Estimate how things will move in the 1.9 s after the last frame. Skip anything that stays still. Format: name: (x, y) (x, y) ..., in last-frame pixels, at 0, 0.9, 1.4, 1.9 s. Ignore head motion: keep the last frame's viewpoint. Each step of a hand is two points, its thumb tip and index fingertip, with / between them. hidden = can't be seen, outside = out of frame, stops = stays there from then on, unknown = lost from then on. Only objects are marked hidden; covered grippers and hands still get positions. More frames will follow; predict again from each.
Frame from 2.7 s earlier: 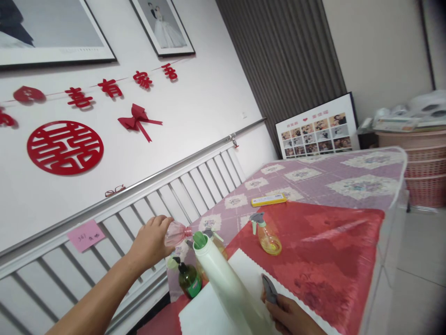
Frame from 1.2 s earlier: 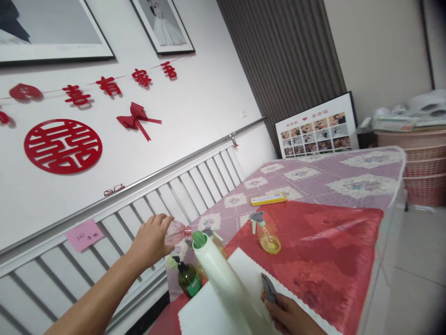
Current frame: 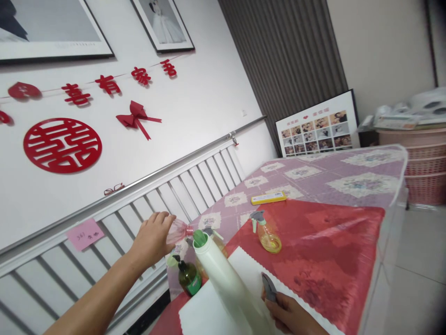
left hand: (172, 240)/(175, 217) (172, 239)/(178, 216) (169, 237)/(179, 216) (171, 232)/(184, 215)

